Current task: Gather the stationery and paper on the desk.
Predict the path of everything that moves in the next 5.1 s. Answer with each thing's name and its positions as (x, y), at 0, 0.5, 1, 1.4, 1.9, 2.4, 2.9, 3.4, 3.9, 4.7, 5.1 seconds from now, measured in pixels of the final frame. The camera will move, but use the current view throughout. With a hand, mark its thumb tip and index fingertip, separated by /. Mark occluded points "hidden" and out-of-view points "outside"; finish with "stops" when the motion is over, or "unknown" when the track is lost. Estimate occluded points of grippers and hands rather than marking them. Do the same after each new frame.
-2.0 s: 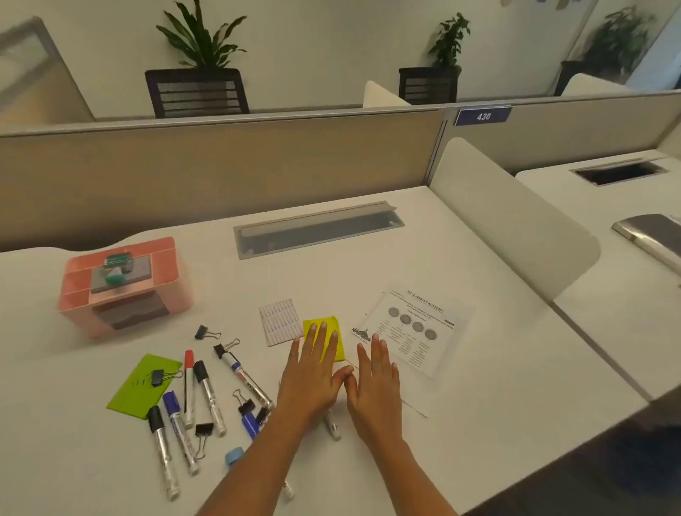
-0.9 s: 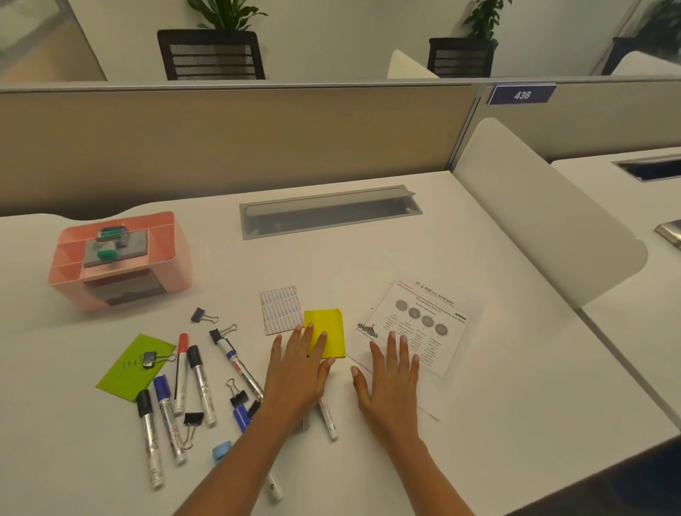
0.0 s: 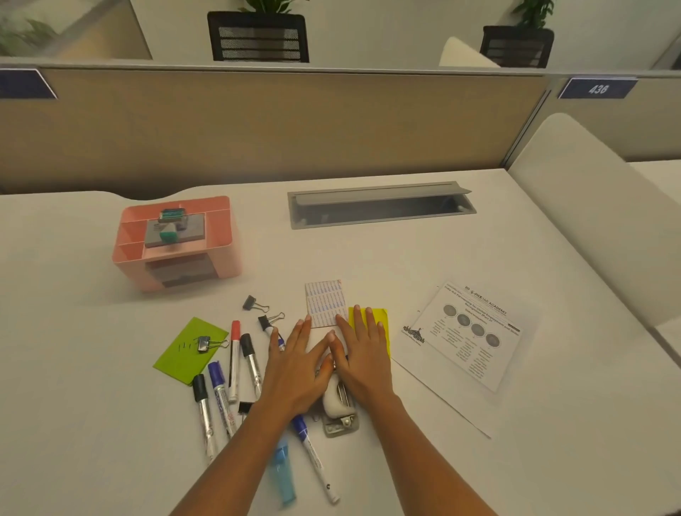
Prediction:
printed paper sheets: (463, 346) (463, 346) (463, 346) (463, 346) (463, 346) (463, 346) (463, 346) (463, 346) (463, 346) (410, 336) (405, 336)
pink sticky note pad with printed backing: (326, 302) (326, 302) (326, 302) (244, 307) (219, 309) (219, 309) (219, 309) (219, 309) (219, 309) (206, 303) (202, 315)
yellow sticky note pad: (370, 329) (370, 329) (302, 337) (282, 338) (230, 356) stops
gray hole punch: (338, 404) (296, 405) (245, 412) (177, 415) stops
blue-capped marker with blue end: (315, 457) (289, 462) (261, 466) (273, 472) (273, 472) (255, 475) (242, 478) (247, 432) (215, 385) (232, 407) (232, 407)
light blue translucent tube: (282, 473) (272, 476) (261, 492) (266, 492) (266, 492) (257, 499) (250, 501) (249, 454) (209, 408) (217, 416) (217, 416)
black-capped marker: (379, 423) (379, 423) (379, 423) (379, 423) (379, 423) (239, 426) (223, 416) (240, 393) (233, 390) (220, 385) (220, 385)
slim white marker with blue clip: (277, 338) (246, 331) (202, 334) (196, 332) hidden hidden hidden (154, 372) stops
black-capped marker: (252, 366) (234, 346) (187, 348) (175, 345) (146, 366) stops
red-capped marker: (234, 360) (234, 360) (180, 354) (168, 355) (136, 369) stops
blue-capped marker: (222, 399) (222, 399) (166, 394) (154, 424) (151, 422) (119, 437) (78, 443) (31, 469) (31, 469) (73, 436) (89, 424)
black-capped marker: (205, 417) (205, 417) (156, 437) (140, 448) (141, 447) (105, 458) (59, 465) outside outside (55, 453) (77, 442)
black binder clip: (252, 304) (252, 304) (252, 304) (195, 305) (170, 304) (170, 304) (170, 304) (170, 304) (170, 304) (170, 304) (163, 306)
black binder clip: (267, 321) (254, 316) (211, 322) (194, 317) (165, 321) stops
black binder clip: hidden hidden (211, 419) (194, 419) (153, 435) stops
left hand: (333, 354)/(330, 325) (286, 355)/(294, 332) (242, 359)/(252, 335) (240, 361)/(258, 338) (242, 360)/(259, 334) (217, 359)/(236, 336) (216, 361)/(235, 336) (229, 378)/(240, 345) (209, 384)/(225, 348) (230, 329)/(202, 299) (228, 334)/(191, 301)
right hand: (334, 335)/(341, 312) (292, 333)/(300, 314) (245, 337)/(260, 317) (282, 340)/(303, 315) (279, 338)/(298, 313) (221, 351)/(245, 321) (222, 444)/(249, 392) (232, 411)/(258, 378) (218, 368)/(245, 345) (304, 352)/(326, 332) (318, 354)/(335, 330)

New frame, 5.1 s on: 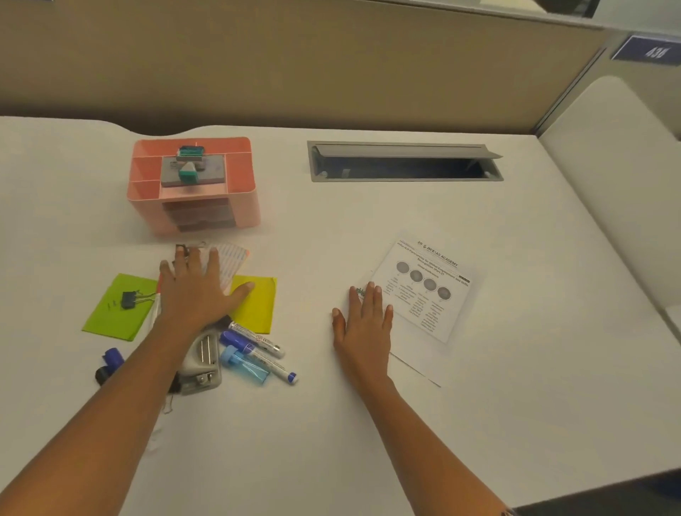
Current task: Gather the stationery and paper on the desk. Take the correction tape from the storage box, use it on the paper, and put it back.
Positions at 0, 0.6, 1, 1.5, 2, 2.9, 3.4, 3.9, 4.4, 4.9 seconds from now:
printed paper sheets: (417, 300) (394, 282) (375, 276) (373, 273) (380, 273) stops
teal-handled metal stamp: (189, 162) (189, 162) (189, 162) (189, 162) (189, 162) (189, 162) (189, 162) (189, 162) (192, 160) (213, 161)
blue-capped marker: (116, 362) (133, 387) stops
black-capped marker: (105, 378) (125, 402) stops
left hand: (249, 284)/(209, 248) (363, 326)/(354, 276) (363, 326)/(338, 279) (364, 327)/(340, 282) (361, 324)/(345, 280) (365, 321)/(349, 277) (357, 314)/(335, 277) (176, 239)/(186, 226) (170, 183)/(157, 145) (179, 180)/(172, 149)
right hand: (341, 310)/(357, 288) (402, 315)/(414, 292) (393, 309)/(402, 281) (411, 315)/(419, 291) (469, 331)/(467, 308) (447, 341)/(443, 317) (288, 237)/(294, 219) (176, 169)/(202, 163) (179, 161)/(201, 159) (200, 167)/(221, 157)

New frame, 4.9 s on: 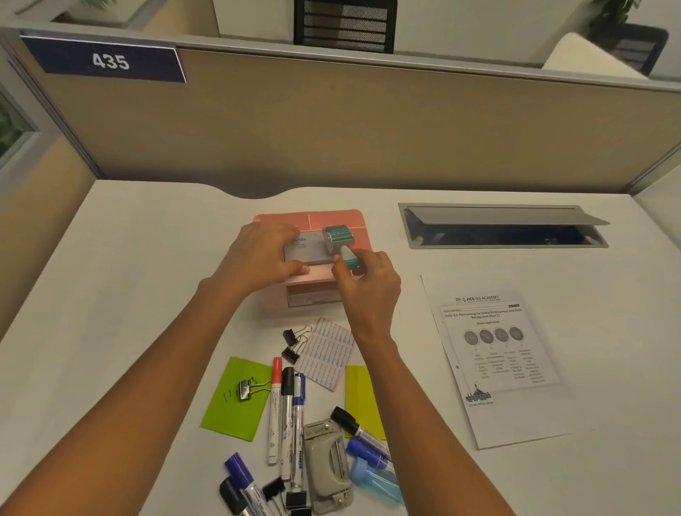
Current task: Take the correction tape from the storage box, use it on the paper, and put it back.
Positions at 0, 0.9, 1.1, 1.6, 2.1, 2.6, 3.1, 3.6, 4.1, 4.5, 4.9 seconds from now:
teal-handled metal stamp: (344, 246) (366, 250) (362, 253) (349, 263) (346, 245) (332, 232) (323, 228) (319, 229) (318, 231) (334, 238) (389, 245)
left hand: (308, 265)/(297, 230) (308, 254)/(300, 233) (307, 251)/(300, 232) (306, 239)/(303, 230) (302, 220)/(303, 213) (303, 214)/(305, 209) (301, 211)/(303, 208) (300, 210)/(303, 208) (303, 211)/(303, 207) (304, 219)/(304, 213) (304, 247)/(306, 235)
right hand: (337, 255)/(352, 242) (368, 263)/(378, 256) (365, 267)/(373, 258) (344, 267)/(356, 258) (348, 238)/(357, 231) (330, 216)/(347, 214) (313, 211)/(335, 217) (307, 210)/(332, 215) (313, 213)/(333, 214) (335, 222)/(349, 222) (409, 236)/(409, 242)

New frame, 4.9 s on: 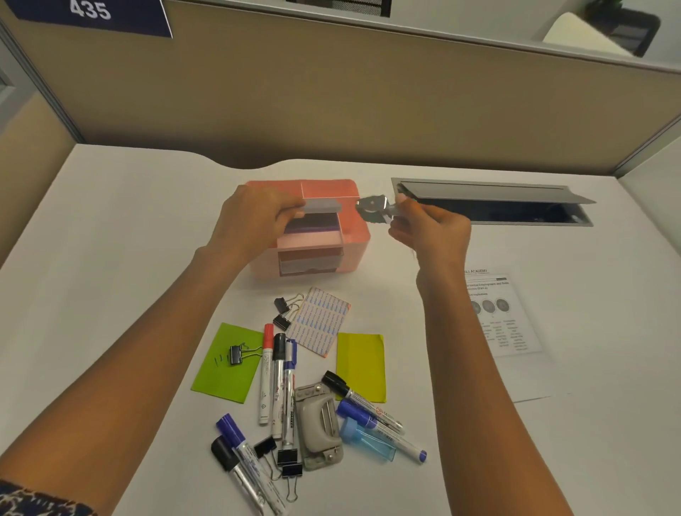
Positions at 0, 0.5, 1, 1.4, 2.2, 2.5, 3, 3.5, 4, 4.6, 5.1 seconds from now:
teal-handled metal stamp: (383, 210) (449, 233) (566, 325) (601, 371) (621, 396) (607, 391) (601, 382) (590, 382) (590, 386) (584, 385) (583, 384)
left hand: (298, 211)/(299, 200) (301, 229)/(304, 216) (444, 330)/(441, 309) (505, 390)/(495, 339) (514, 393)/(506, 349) (516, 393)/(503, 340) stops
right hand: (404, 198)/(403, 207) (476, 230)/(464, 236) (595, 322)/(587, 320) (625, 366)/(632, 355) (645, 390)/(647, 382) (624, 382)/(628, 381) (616, 372)/(623, 372) (597, 369)/(609, 369) (597, 373)/(607, 373) (588, 374)/(601, 374) (586, 375)/(599, 375)

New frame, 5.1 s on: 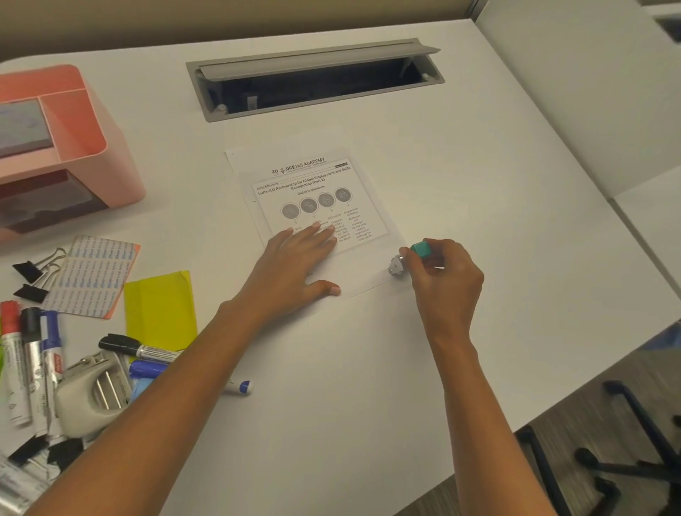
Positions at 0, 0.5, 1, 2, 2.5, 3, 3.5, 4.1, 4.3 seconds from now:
teal-handled metal stamp: (409, 257) (411, 259) (475, 239) (446, 229) (386, 193) (161, 129) outside outside outside
left hand: (343, 285)/(335, 234) (343, 285)/(336, 233) (343, 286)/(336, 234) (339, 277)/(335, 225) (285, 292)/(264, 232) (113, 298)/(80, 256) outside outside outside
right hand: (407, 247)/(425, 243) (409, 250)/(426, 246) (499, 231)/(496, 236) (472, 231)/(466, 233) (398, 209)/(395, 203) (175, 140)/(209, 132) outside/(27, 97) outside/(5, 109) outside/(9, 116)

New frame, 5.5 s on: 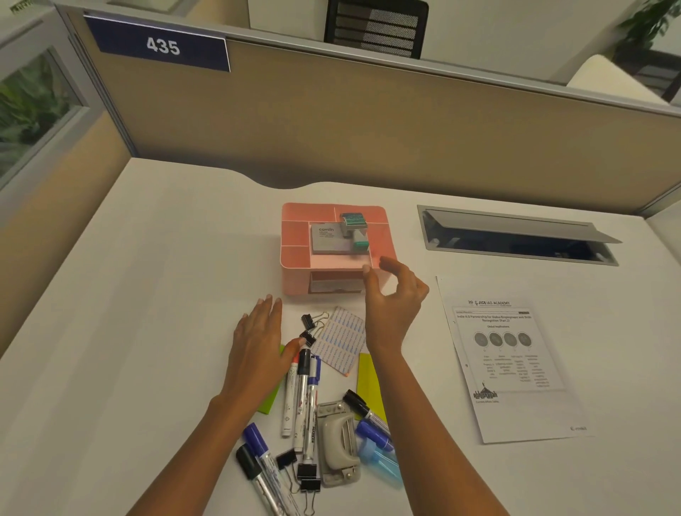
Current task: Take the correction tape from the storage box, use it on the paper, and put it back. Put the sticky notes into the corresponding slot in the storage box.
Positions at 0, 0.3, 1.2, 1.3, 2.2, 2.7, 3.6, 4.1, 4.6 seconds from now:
pink sticky note pad with printed backing: (340, 340) (340, 340) (340, 339) (339, 338) (357, 315) (380, 209) (365, 204) (363, 212) (368, 211)
left hand: (300, 335)/(277, 296) (297, 355)/(276, 320) (324, 399)/(309, 361) (332, 397)/(318, 358) (346, 326)/(345, 313) (365, 210)/(365, 196) (350, 190)/(340, 188) (343, 195)/(335, 193) (288, 210)/(284, 206)
right hand: (368, 269)/(380, 262) (355, 314)/(360, 309) (347, 338)/(368, 316) (343, 337)/(366, 315) (370, 292)/(372, 293) (411, 206)/(407, 203) (385, 199)/(385, 197) (383, 202)/(384, 200) (408, 224)/(406, 220)

